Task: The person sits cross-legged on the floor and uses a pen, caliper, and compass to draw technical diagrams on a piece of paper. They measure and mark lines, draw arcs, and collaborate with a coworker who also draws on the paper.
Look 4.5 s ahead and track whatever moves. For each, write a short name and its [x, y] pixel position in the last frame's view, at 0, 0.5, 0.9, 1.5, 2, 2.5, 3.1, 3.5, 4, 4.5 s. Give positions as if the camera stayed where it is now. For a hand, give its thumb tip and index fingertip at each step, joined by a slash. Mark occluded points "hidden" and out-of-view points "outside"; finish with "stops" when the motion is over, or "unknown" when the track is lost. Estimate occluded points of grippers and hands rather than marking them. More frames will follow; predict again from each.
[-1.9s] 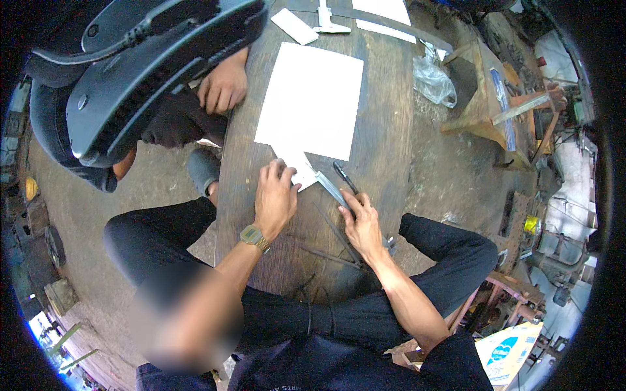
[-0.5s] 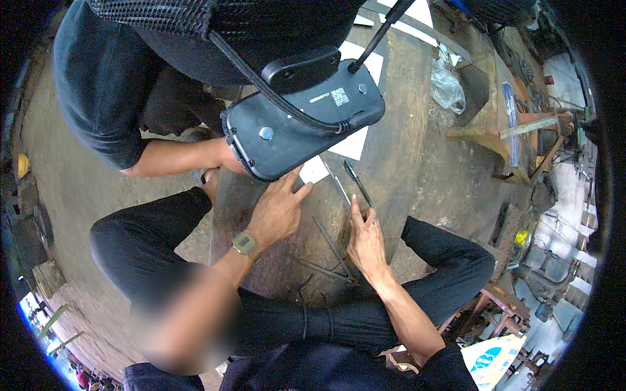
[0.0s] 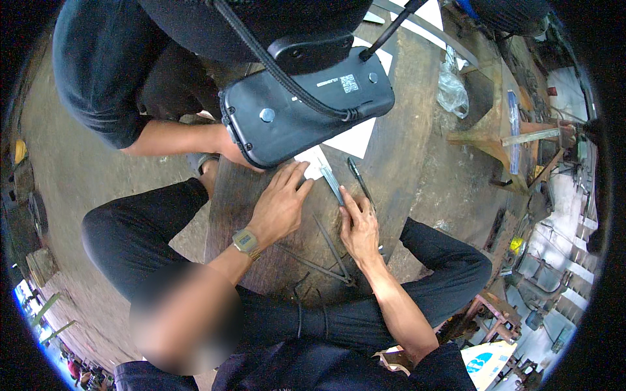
left hand: [295, 201]/[311, 179] [300, 208]/[325, 178] [302, 213]/[323, 181] [300, 213]/[319, 181] [300, 215]/[319, 182] [301, 212]/[320, 181] stops
right hand: [346, 209]/[344, 186] [344, 214]/[342, 194] [343, 216]/[341, 196] [340, 219]/[340, 196] stops

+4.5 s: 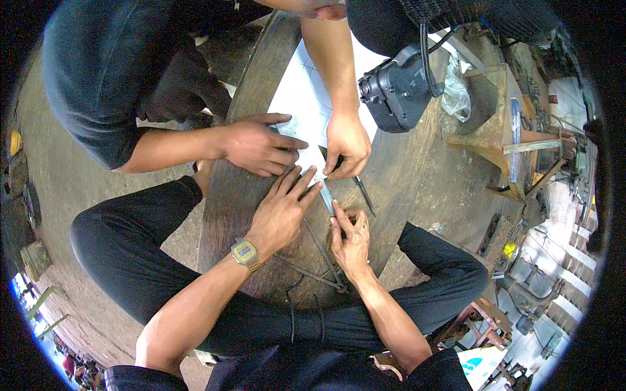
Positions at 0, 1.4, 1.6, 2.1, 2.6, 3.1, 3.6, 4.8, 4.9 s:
black pen: [363, 190] [417, 221] [391, 206] [366, 158] [384, 166] [348, 143] [349, 144] [347, 149] [348, 149]
right hand: [334, 222]/[335, 200] [390, 215]/[401, 214] [359, 198]/[371, 194] [328, 162]/[334, 157] [351, 165]/[359, 159] [321, 152]/[325, 147] [321, 153]/[326, 150] stops

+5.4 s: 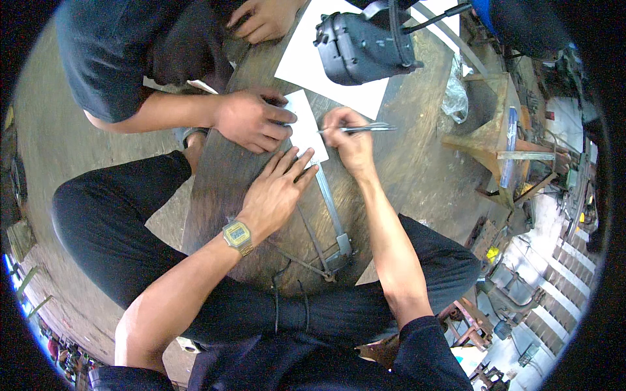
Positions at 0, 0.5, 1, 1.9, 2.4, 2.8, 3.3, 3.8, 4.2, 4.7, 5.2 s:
steel vernier caliper: [333, 210] [333, 210] [333, 210] [333, 210] [333, 210] [333, 210] [328, 200] [322, 203] stops
black pen: [356, 129] [406, 149] [403, 152] [401, 151] [402, 148] [401, 148] [345, 226] [329, 229] stops
left hand: [292, 190]/[316, 163] [285, 191]/[311, 166] [278, 192]/[310, 169] [278, 192]/[311, 167] [274, 196]/[309, 166] [274, 196]/[310, 165] [278, 194]/[312, 168] [281, 204]/[307, 173] [282, 207]/[308, 174] [282, 204]/[308, 173] [281, 201]/[312, 172]
right hand: [329, 133]/[334, 125] [385, 135]/[391, 136] [378, 137]/[384, 136] [377, 136]/[384, 136] [378, 133]/[383, 134] [378, 133]/[383, 135] [326, 197]/[334, 183] [312, 207]/[326, 195] stops

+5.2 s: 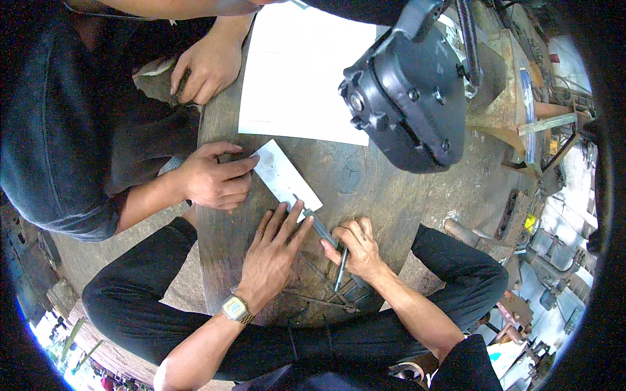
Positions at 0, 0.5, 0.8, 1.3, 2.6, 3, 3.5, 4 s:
left hand: [288, 251]/[312, 217] [287, 251]/[312, 218] [286, 251]/[312, 218] [295, 251]/[309, 220] [283, 257]/[288, 258] [280, 250]/[306, 220] [283, 251]/[311, 218] [281, 250]/[312, 217]

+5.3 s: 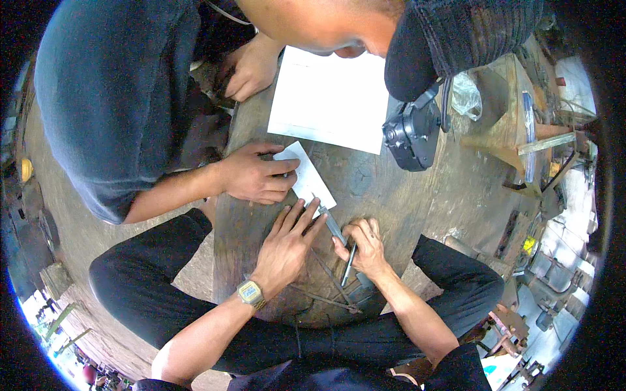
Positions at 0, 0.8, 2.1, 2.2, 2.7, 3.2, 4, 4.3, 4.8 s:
steel vernier caliper: [341, 239] [344, 245] [344, 245] [344, 245] [344, 245] [344, 245] [343, 253] [347, 247] [366, 245]
black pen: [349, 263] [342, 172] hidden hidden hidden hidden [345, 228] [342, 226] [377, 212]
right hand: [334, 241]/[344, 232] [323, 185]/[324, 177] [321, 188]/[324, 181] [321, 188]/[323, 181] [319, 190]/[321, 180] [324, 183]/[326, 176] [350, 241]/[353, 229] [345, 239]/[353, 230] [369, 228]/[379, 221]

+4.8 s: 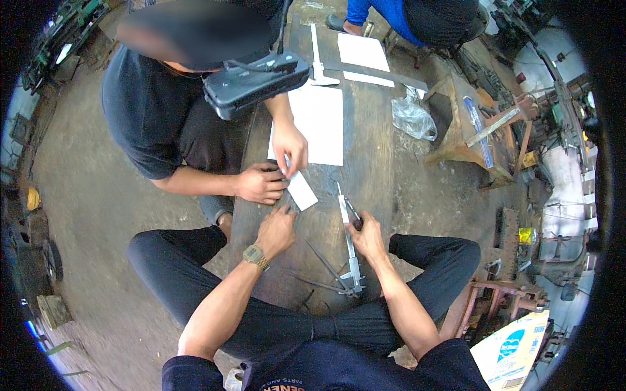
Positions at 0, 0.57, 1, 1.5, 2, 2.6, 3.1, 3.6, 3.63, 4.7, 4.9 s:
steel vernier caliper: [348, 235] [347, 235] [349, 235] [349, 235] [349, 235] [337, 239] [381, 175] [397, 102] [396, 99] hidden hidden
black pen: [353, 211] [348, 205] [361, 199] [354, 196] [352, 141] [396, 185] [484, 190] [482, 194] [481, 194] [376, 207] [358, 212]
left hand: [287, 225]/[293, 214] [284, 243]/[278, 242] [281, 247]/[282, 245] [272, 238]/[274, 238] [306, 258]/[313, 250] [343, 246]/[344, 242] [366, 177]/[382, 180] [401, 73]/[413, 81] [402, 68]/[414, 76] [307, 276]/[323, 266] [323, 288]/[345, 280]
right hand: [349, 224]/[357, 219] [349, 217]/[351, 212] [360, 210]/[361, 204] [349, 208]/[356, 202] [351, 152]/[352, 156] [392, 201]/[388, 194] [471, 204]/[468, 192] [469, 208]/[467, 197] [469, 208]/[467, 198] [372, 207]/[371, 210] [352, 214]/[357, 217]

